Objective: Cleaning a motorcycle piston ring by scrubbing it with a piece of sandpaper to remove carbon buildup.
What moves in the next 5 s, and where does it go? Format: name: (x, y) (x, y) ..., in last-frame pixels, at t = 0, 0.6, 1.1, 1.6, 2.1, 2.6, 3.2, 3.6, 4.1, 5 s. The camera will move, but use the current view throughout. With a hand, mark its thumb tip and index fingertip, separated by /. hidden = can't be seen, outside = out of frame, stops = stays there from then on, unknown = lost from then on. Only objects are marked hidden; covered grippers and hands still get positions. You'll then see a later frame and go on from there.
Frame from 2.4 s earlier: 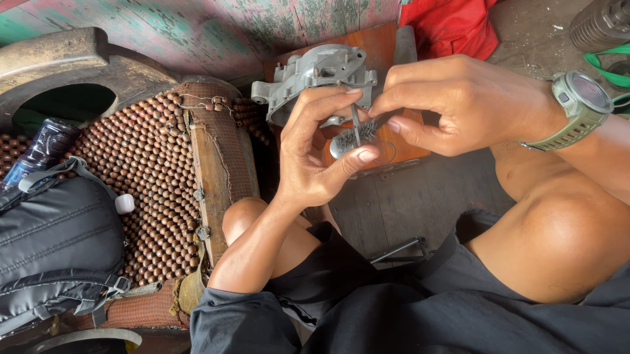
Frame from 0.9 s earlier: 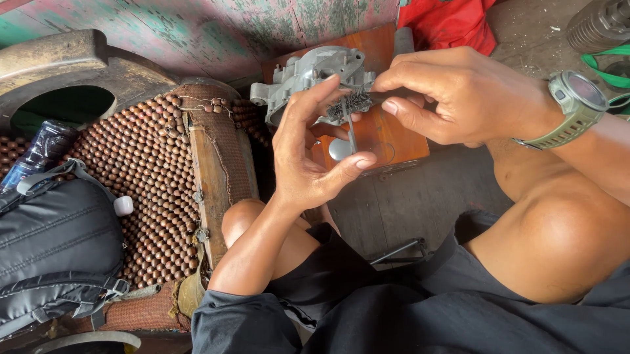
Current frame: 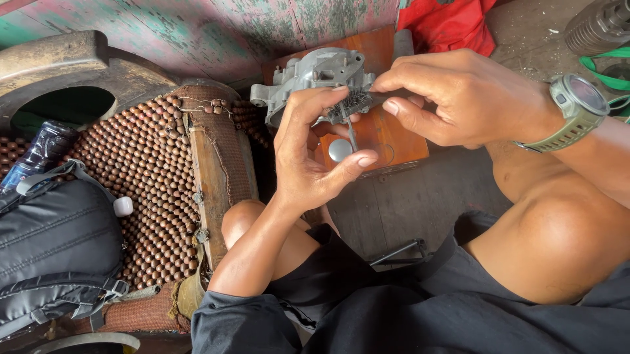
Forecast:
thin metal piston ring: (350, 126) (349, 126) (349, 125) (349, 125) (351, 125) (351, 126) (349, 126) (344, 125) (346, 124) (340, 119)
left hand: (370, 154)/(344, 94) (370, 155)/(344, 94) (370, 154)/(347, 94) (368, 155)/(344, 94) (370, 154)/(349, 92) (370, 155)/(349, 93) (367, 158)/(347, 93) (361, 156)/(342, 91) (362, 153)/(343, 90) (332, 149)/(337, 85)
right hand: (392, 105)/(378, 89) (393, 103)/(380, 89) (393, 105)/(381, 93) (397, 102)/(384, 91) (391, 100)/(387, 85) (386, 107)/(385, 91) (383, 106)/(382, 86) (385, 102)/(373, 105) (387, 96)/(369, 99) (378, 103)/(368, 91)

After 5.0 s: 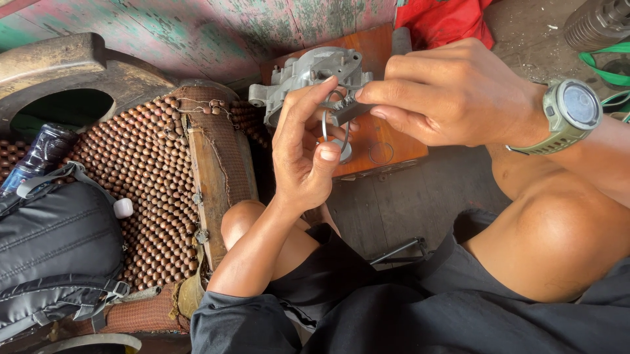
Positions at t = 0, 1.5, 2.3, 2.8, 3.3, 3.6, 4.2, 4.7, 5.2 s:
thin metal piston ring: (336, 120) (332, 120) (345, 114) (350, 112) (349, 111) (356, 114) (356, 117) stops
small black wire brush: (353, 110) (365, 100) (368, 87) (368, 90) (367, 86) (366, 91) (366, 94) (363, 106) (365, 99)
left hand: (328, 150)/(333, 85) (315, 133)/(331, 82) (346, 146)/(334, 88) (357, 146)/(341, 81) (352, 143)/(336, 81) (364, 150)/(339, 91) (360, 145)/(340, 88) (363, 150)/(347, 85) (365, 149)/(345, 88)
right hand: (375, 103)/(364, 91) (381, 87)/(370, 80) (383, 81)/(374, 72) (383, 88)/(372, 76) (383, 88)/(371, 75) (383, 93)/(367, 79) (382, 96)/(368, 82) (380, 106)/(364, 95) (376, 101)/(367, 89)

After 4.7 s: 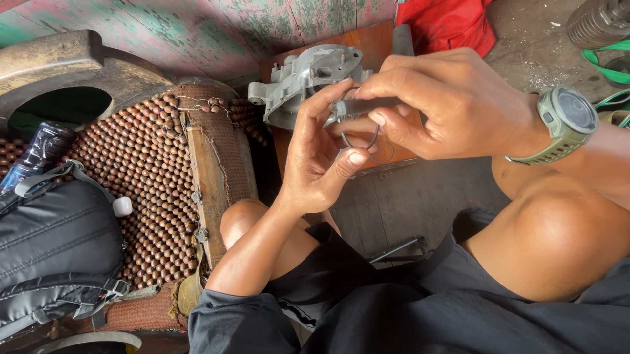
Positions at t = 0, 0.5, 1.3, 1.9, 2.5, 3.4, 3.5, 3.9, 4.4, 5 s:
left hand: (363, 151)/(347, 84) (365, 150)/(345, 87) (366, 153)/(344, 89) (366, 151)/(348, 88) (366, 152)/(348, 85) (368, 152)/(347, 88) (367, 150)/(347, 86) (368, 149)/(341, 90) (366, 151)/(341, 88) (336, 137)/(340, 89)
right hand: (380, 106)/(364, 95) (376, 101)/(367, 88) (372, 106)/(368, 86) (372, 107)/(369, 92) (374, 113)/(370, 95) (374, 116)/(368, 95) (374, 111)/(369, 93) (372, 109)/(369, 89) (372, 108)/(370, 87) (367, 113)/(364, 93)

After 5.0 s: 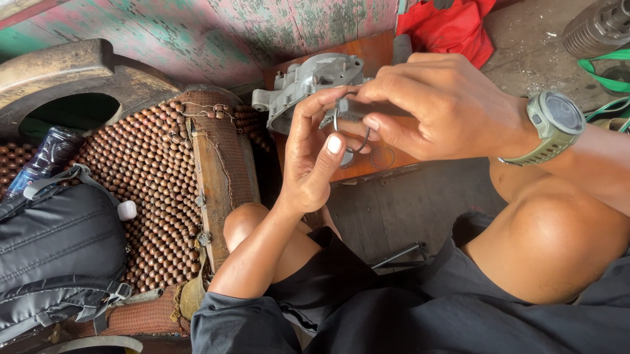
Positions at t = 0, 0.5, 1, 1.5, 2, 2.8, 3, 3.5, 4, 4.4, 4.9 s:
small black wire brush: (363, 108) (363, 119) (362, 117) (364, 112) (361, 118) (359, 121) (361, 120) (362, 117) (361, 114) (359, 124) (359, 118)
right hand: (369, 117)/(365, 98) (367, 128)/(362, 107) (366, 126)/(362, 104) (368, 121)/(364, 99) (367, 125)/(359, 106) (368, 125)/(358, 110) (369, 124)/(359, 108) (369, 123)/(361, 105) (368, 116)/(360, 103) (368, 125)/(358, 113) (367, 123)/(358, 105)

